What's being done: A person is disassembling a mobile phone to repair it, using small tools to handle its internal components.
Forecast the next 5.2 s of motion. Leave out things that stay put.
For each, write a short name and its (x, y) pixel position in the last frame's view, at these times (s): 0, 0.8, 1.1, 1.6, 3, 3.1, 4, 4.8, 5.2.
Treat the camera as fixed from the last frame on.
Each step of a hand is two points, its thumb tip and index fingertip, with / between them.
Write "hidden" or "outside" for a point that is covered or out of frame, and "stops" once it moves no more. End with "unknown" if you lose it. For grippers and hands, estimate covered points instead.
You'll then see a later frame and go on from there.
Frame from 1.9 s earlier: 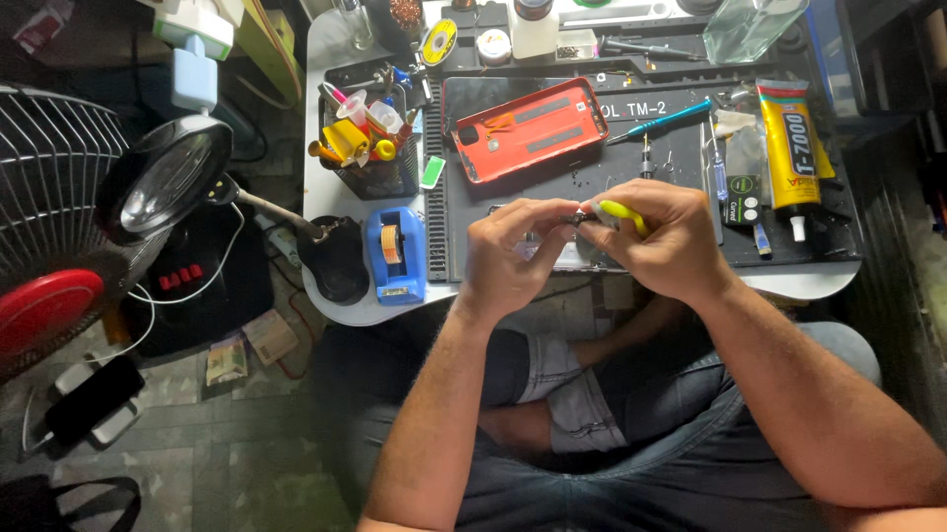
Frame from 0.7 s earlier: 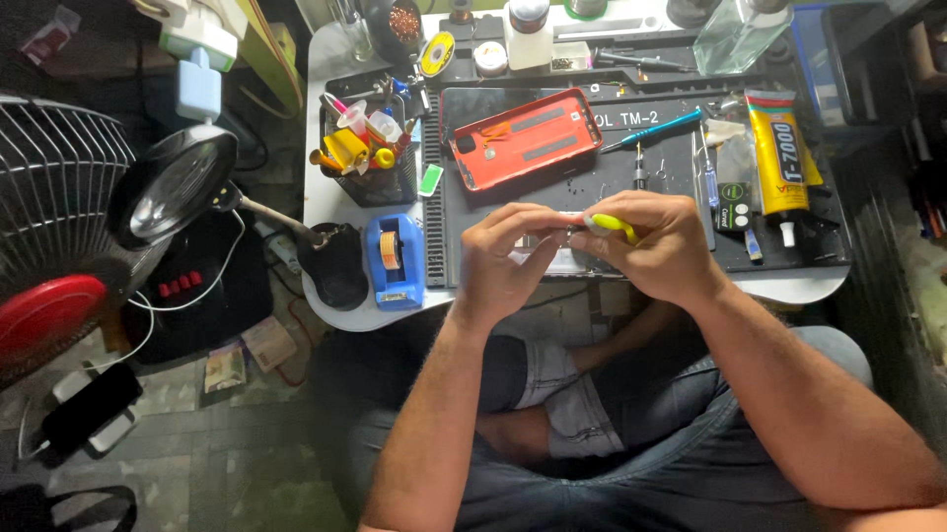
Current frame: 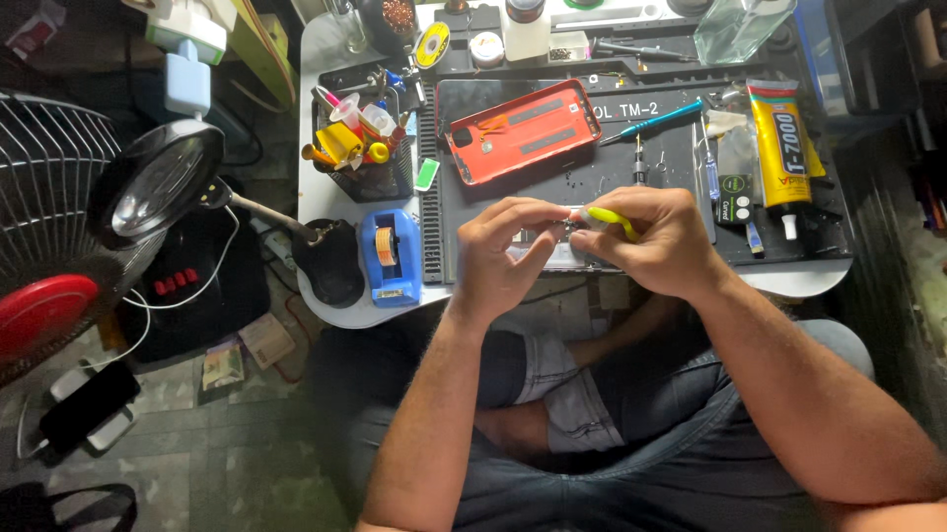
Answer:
yellow-green toothbrush: (623, 223) (612, 213) (617, 205) (627, 211) (641, 194) (658, 184) (643, 186) (699, 150) (678, 183)
small circuit board: (570, 223) (567, 227) (567, 231) (570, 228) (578, 210) (568, 205) (545, 207) stops
left hand: (554, 226)/(568, 210) (564, 231)/(574, 219) (566, 236)/(571, 228) (569, 236)/(571, 228) (576, 225)/(587, 204) (565, 219)/(573, 197) (555, 224)/(549, 200) stops
right hand: (581, 233)/(576, 223) (574, 231)/(573, 230) (567, 237)/(566, 214) (572, 244)/(574, 215) (585, 221)/(587, 204) (601, 200)/(603, 185) (618, 271)/(611, 157) (695, 159)/(686, 137) (649, 190)/(663, 173)

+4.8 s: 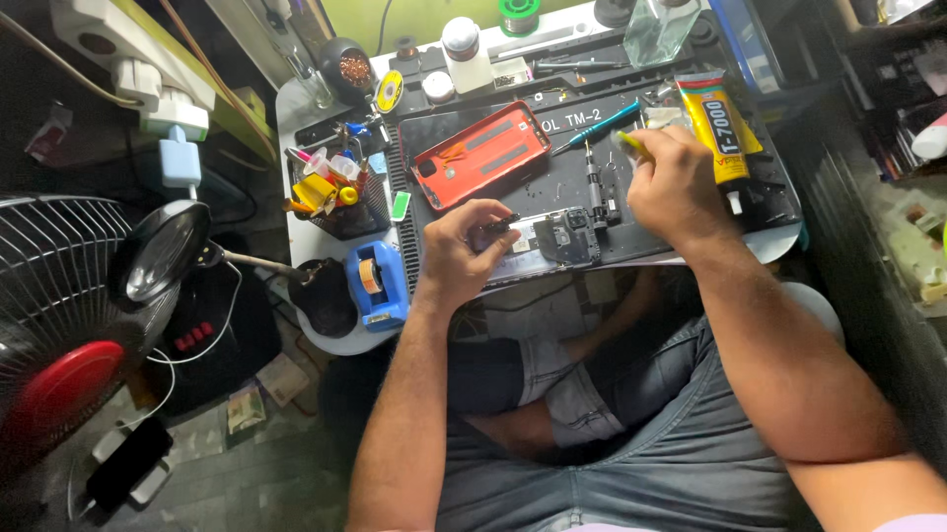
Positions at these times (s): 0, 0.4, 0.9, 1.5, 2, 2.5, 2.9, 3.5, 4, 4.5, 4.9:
yellow-green toothbrush: (638, 148) (620, 181) (618, 191) (619, 178) (661, 144) (654, 141) (640, 128) (654, 166) stops
small circuit board: (509, 220) (509, 221) (504, 224) (507, 221) (504, 219) (504, 221) (503, 221) (512, 228) (518, 229) (515, 228) (535, 190)
black and silver screwdriver: (596, 186) (596, 186) (596, 186) (592, 171) (634, 147) stops
right hand: (640, 155)/(628, 137) (601, 189)/(611, 173) (603, 220)/(600, 173) (591, 189)/(603, 179) (628, 161)/(642, 146) (631, 152)/(644, 138) (653, 140)/(647, 108) (540, 218)/(532, 201) (532, 228)/(523, 222) (530, 228)/(526, 222) (551, 190)/(547, 184)

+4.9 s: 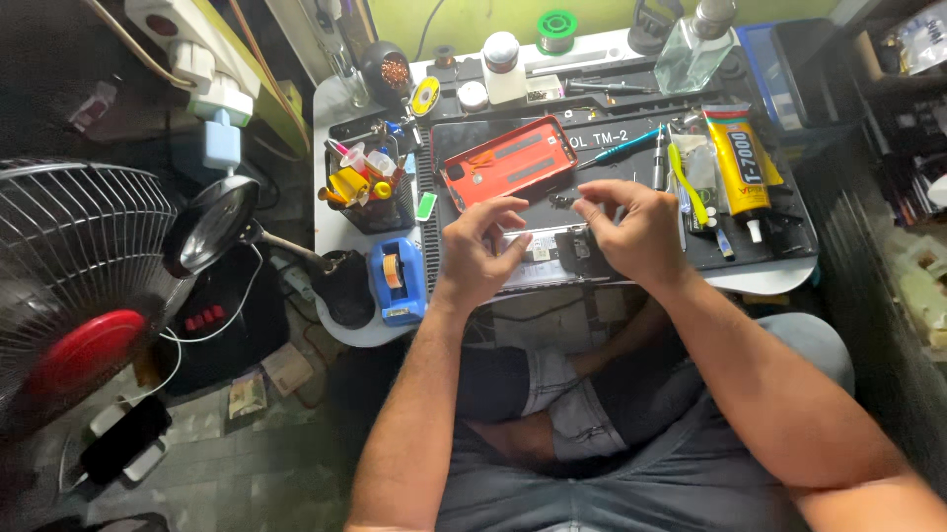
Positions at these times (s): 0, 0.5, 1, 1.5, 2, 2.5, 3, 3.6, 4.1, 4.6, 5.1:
small circuit board: (564, 199) (576, 197) (533, 213) (533, 213) (533, 213) (533, 213) (533, 213) (559, 193) (583, 175) (567, 208) (561, 216)
opened phone body: (549, 257) (549, 257) (549, 257) (549, 262) (577, 202) (565, 272) (509, 254) (505, 259) (527, 265) (554, 277) (550, 283)
left hand: (533, 237)/(528, 210) (516, 222)/(521, 205) (500, 209)/(516, 195) (493, 212)/(512, 196) (514, 218)/(519, 174) (549, 242)/(554, 188) (488, 230)/(484, 168) (486, 233)/(488, 182) (507, 232)/(498, 172) (554, 245)/(563, 197) (555, 247)/(564, 202)
right hand: (578, 201)/(574, 195) (594, 187)/(591, 183) (557, 201)/(561, 198) (574, 301)/(557, 218) (573, 261)/(591, 183) (577, 213)/(578, 183) (626, 174)/(628, 166) (531, 221)/(533, 211) (588, 187)/(589, 174) (581, 205)/(582, 203) (571, 213)/(570, 208)

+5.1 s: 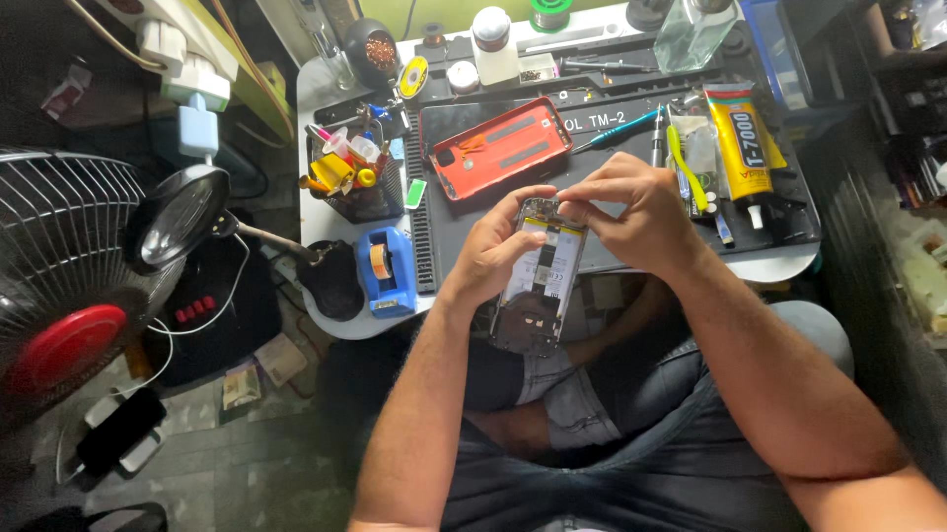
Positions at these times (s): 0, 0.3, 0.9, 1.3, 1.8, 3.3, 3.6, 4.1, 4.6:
small circuit board: (550, 205) (554, 199) (553, 198) (556, 198) (542, 216) (546, 218) (546, 217) (539, 225) (535, 218)
left hand: (547, 237)/(556, 189) (550, 239)/(556, 186) (545, 237)/(546, 197) (547, 239)/(542, 204) (546, 242)/(538, 203) (545, 247)/(537, 210) (539, 224)/(544, 195) (537, 223)/(552, 221) (535, 228)/(552, 214)
right hand: (562, 202)/(562, 196) (567, 197)/(564, 192) (571, 192)/(566, 193) (574, 201)/(573, 195) (558, 208)/(557, 205) (562, 220)/(559, 216) (563, 222)/(561, 213) (557, 231)/(551, 221) (555, 219)/(551, 212)

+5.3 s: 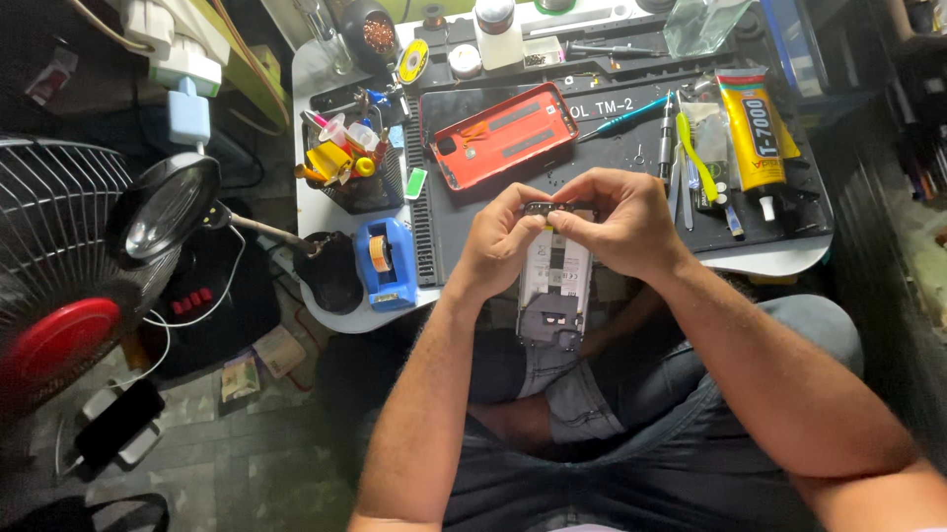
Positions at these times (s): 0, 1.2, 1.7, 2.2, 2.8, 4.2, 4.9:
left hand: (545, 218)/(558, 204) (546, 220)/(559, 204) (543, 212)/(557, 202) (540, 211)/(553, 195) (529, 217)/(542, 195) (536, 220)/(537, 205) (529, 210)/(544, 191)
right hand: (553, 220)/(556, 206) (553, 219)/(555, 203) (549, 215)/(553, 197) (544, 210)/(550, 188) (545, 209)/(550, 194) (543, 214)/(544, 201) (563, 220)/(551, 175)

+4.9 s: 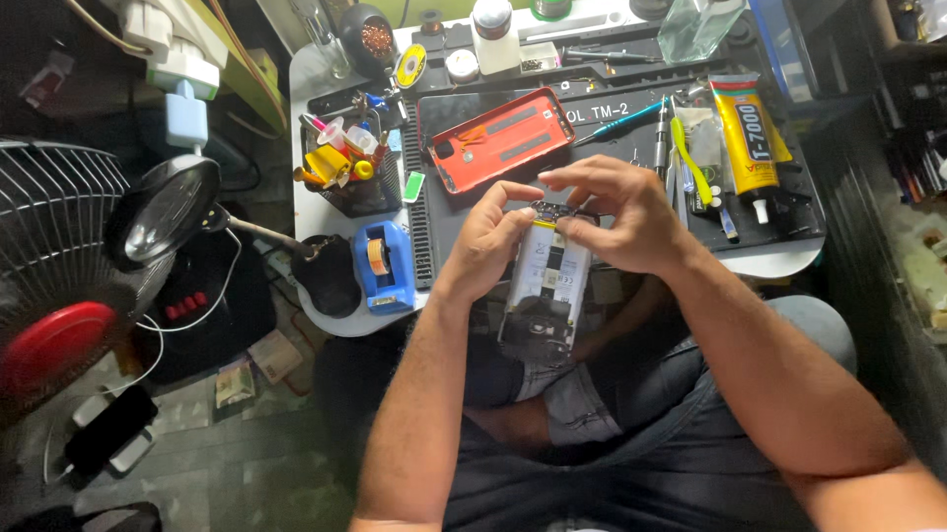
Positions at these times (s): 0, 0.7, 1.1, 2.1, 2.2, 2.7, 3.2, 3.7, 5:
left hand: (525, 212)/(540, 192) (530, 209)/(542, 198) (532, 213)/(543, 205) (539, 221)/(549, 209) (538, 220)/(548, 209) (540, 218)/(548, 210) (540, 219)/(548, 209) (540, 220)/(549, 211) (523, 212)/(532, 202)
right hand: (559, 221)/(548, 177) (557, 230)/(540, 201) (554, 230)/(540, 206) (554, 212)/(550, 208) (554, 213)/(552, 207) (554, 213)/(550, 208) (553, 213)/(552, 207) (553, 215)/(552, 210) (567, 197)/(559, 195)

